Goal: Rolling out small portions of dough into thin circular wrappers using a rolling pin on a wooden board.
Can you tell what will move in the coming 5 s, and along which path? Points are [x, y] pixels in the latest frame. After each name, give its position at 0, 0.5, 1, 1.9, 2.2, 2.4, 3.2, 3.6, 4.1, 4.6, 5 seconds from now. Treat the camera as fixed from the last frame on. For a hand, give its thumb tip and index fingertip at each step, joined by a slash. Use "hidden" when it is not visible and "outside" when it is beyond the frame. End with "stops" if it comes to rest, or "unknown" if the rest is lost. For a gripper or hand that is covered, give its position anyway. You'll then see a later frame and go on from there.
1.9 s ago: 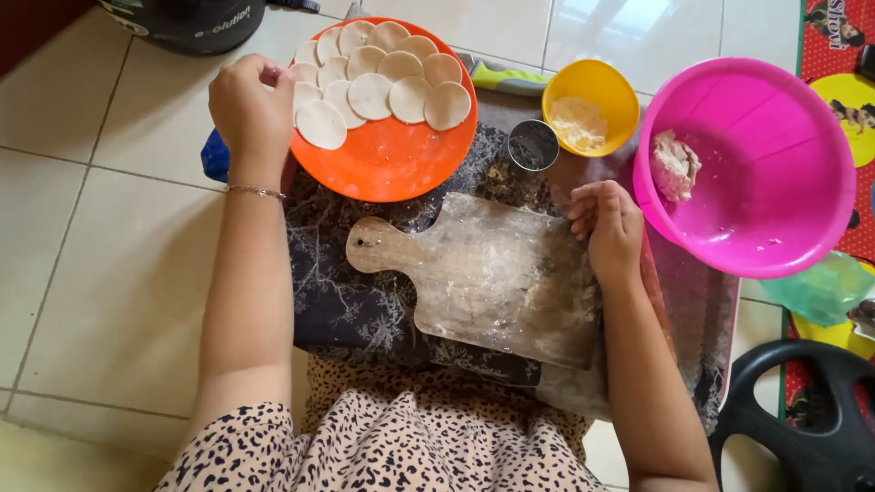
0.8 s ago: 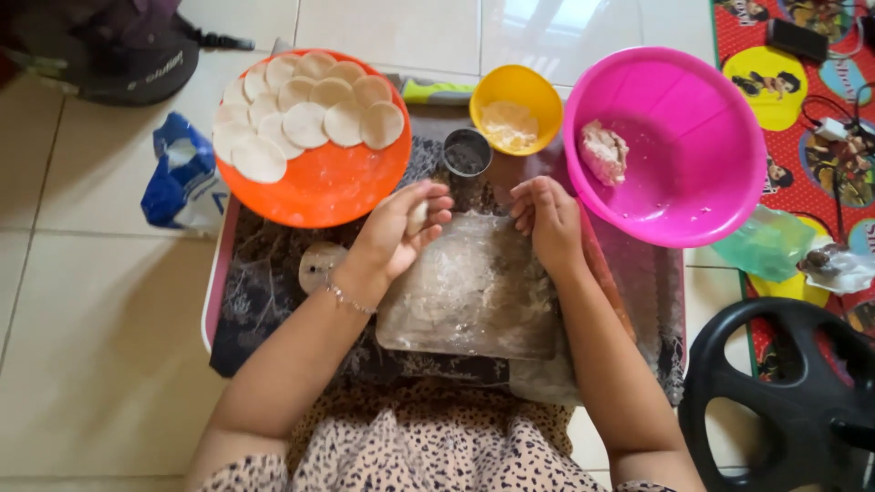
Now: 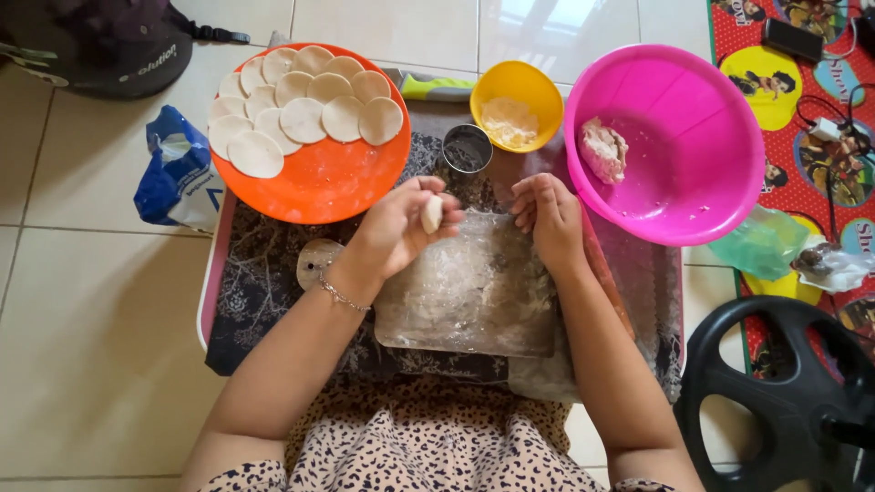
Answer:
small piece of white dough: [432, 213] [432, 212] [432, 211] [410, 222] [422, 212] [415, 214] [445, 221] [403, 228] [440, 214] [400, 233] [454, 254]
left hand: [429, 190]/[440, 184] [428, 177]/[431, 177] [432, 209]/[434, 189] [402, 186]/[419, 207] [415, 173]/[433, 192] [422, 179]/[435, 188] [436, 201]/[455, 201] [402, 173]/[415, 221] [432, 200]/[458, 193] [395, 171]/[420, 211] [453, 258]/[479, 239]

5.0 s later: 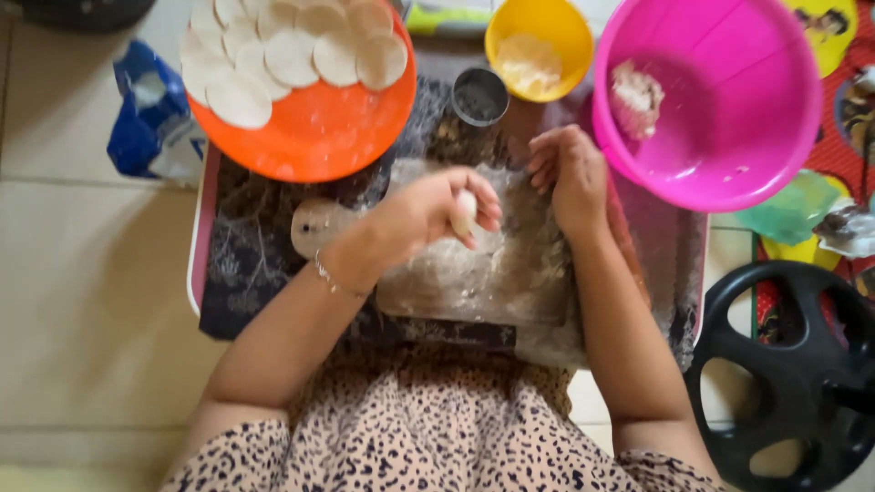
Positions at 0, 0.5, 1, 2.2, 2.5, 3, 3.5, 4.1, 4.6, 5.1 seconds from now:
small piece of white dough: [463, 213] [480, 212] [427, 170] [407, 162] [399, 153] [398, 151] [395, 152] [397, 153] [396, 151] [391, 141]
left hand: [463, 217]/[492, 196] [487, 198]/[505, 184] [436, 163]/[448, 142] [409, 155]/[434, 144] [399, 143]/[425, 136] [399, 136]/[422, 132] [394, 141]/[421, 133] [394, 140]/[421, 134] [392, 138]/[421, 132] [390, 137]/[412, 116]
right hand: [576, 131]/[537, 147] [571, 132]/[534, 147] [554, 126]/[537, 146] [549, 80]/[546, 66] [569, 97]/[545, 142] [458, 230]/[444, 228] [473, 205]/[462, 214] [518, 217]/[508, 215] [482, 236]/[470, 231] [465, 248]/[446, 214]

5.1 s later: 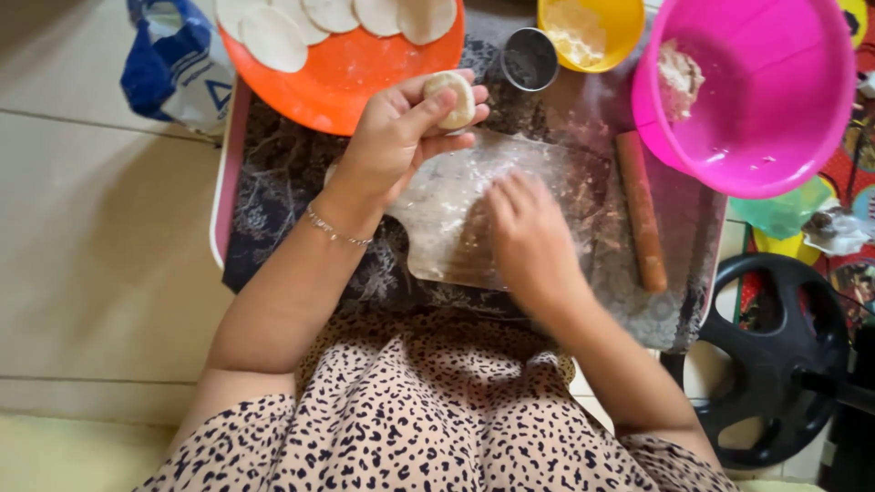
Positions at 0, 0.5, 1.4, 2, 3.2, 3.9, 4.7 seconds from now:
small piece of white dough: [450, 101] [450, 98] [476, 118] [517, 156] [535, 185] [533, 196] [534, 201]
left hand: [454, 96]/[470, 77] [451, 93]/[469, 74] [481, 113]/[480, 102] [522, 135]/[520, 124] [541, 211]/[524, 221] [539, 196]/[525, 220] [528, 174]/[523, 215]
right hand: [505, 219]/[489, 183] [456, 287]/[455, 229] [519, 264]/[531, 223] [520, 163]/[521, 177] [531, 175]/[532, 218] [550, 168]/[546, 230] [524, 185]/[551, 232]

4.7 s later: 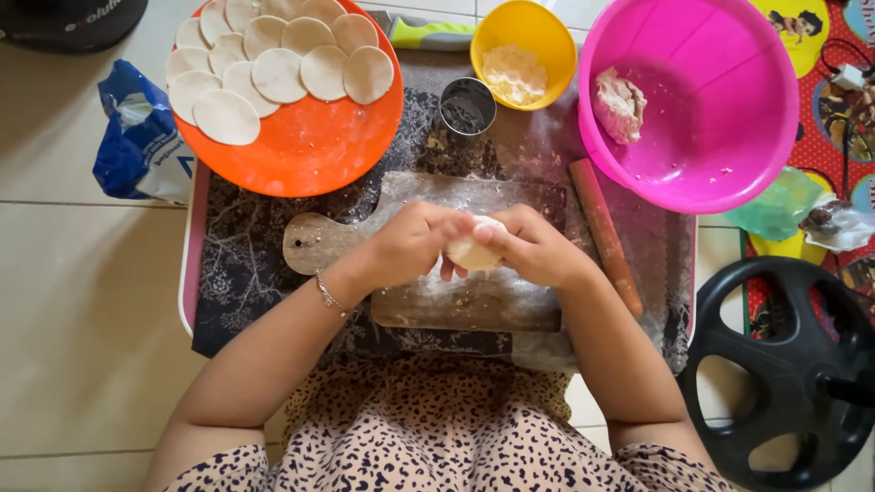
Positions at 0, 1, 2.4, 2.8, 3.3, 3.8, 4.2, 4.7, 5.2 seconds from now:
small piece of white dough: [476, 243] [475, 248] [478, 233] [483, 217] [472, 221] [468, 236] [471, 235] [472, 244] [476, 250]
left hand: [470, 217]/[474, 256] [485, 261]/[478, 277] [475, 245]/[472, 258] [472, 226]/[470, 251] [475, 239]/[464, 242] [481, 258]/[480, 267] [472, 241]/[464, 251] [472, 230]/[455, 257] [470, 221]/[452, 261]
right hand: [455, 231]/[492, 273] [472, 230]/[497, 265] [473, 242]/[483, 268] [480, 240]/[486, 270] [483, 231]/[495, 265] [481, 245]/[501, 272] [486, 238]/[500, 265] [480, 234]/[492, 262] [469, 239]/[489, 259]

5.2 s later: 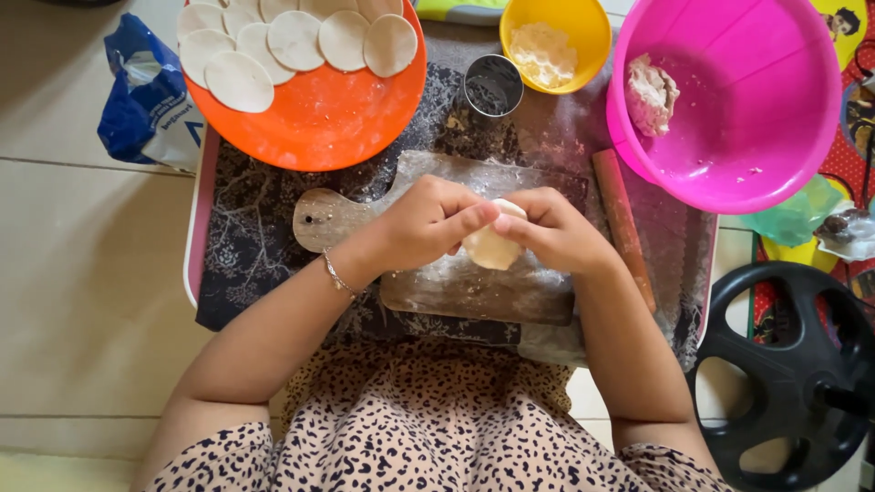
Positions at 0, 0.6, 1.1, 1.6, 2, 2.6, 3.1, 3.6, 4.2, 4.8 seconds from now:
small piece of white dough: [495, 235] [485, 205] [495, 214] [500, 217] [498, 216] [505, 207] [511, 197] [503, 201] [493, 222] [484, 206]
left hand: [493, 204]/[470, 246] [481, 174]/[482, 211] [493, 197]/[477, 227] [485, 190]/[467, 220] [488, 209]/[489, 218] [493, 213]/[484, 217] [490, 211]/[488, 203] [485, 199]/[487, 193] [496, 201]/[492, 201] [488, 211]/[481, 178]
right hand: [487, 223]/[507, 246] [463, 214]/[490, 184] [477, 220]/[494, 233] [496, 236]/[513, 252] [482, 237]/[494, 263] [494, 236]/[507, 259] [486, 222]/[494, 244] [479, 212]/[492, 231] [483, 228]/[492, 240] [503, 213]/[498, 254]

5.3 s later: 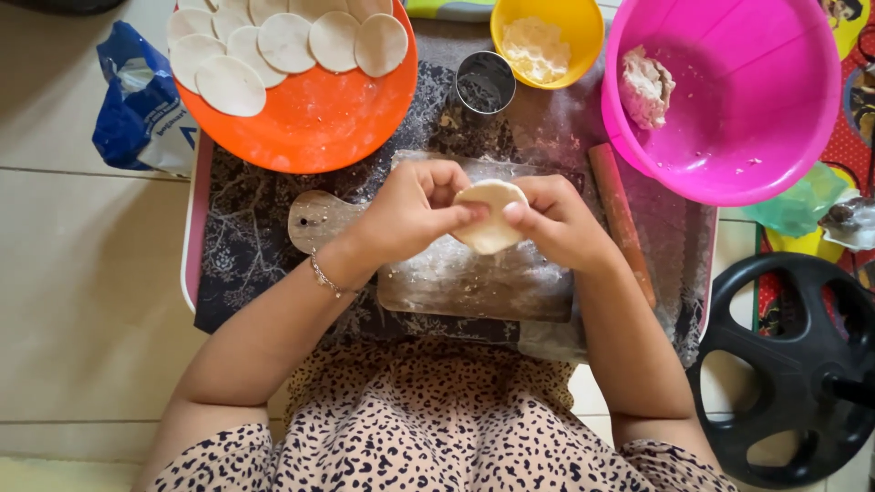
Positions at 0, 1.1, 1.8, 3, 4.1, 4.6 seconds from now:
small piece of white dough: [489, 216] [503, 197] [492, 212] [486, 207] [490, 207] [473, 209]
left hand: [482, 211]/[478, 200] [487, 197]/[485, 207] [485, 207]/[482, 217] [496, 218]/[490, 171] [485, 190]/[483, 185] [478, 180]/[477, 177]
right hand: [493, 214]/[512, 239] [503, 182]/[522, 217] [502, 195]/[518, 216] [493, 194]/[502, 204] [488, 198]/[507, 208] [486, 200]/[494, 200]

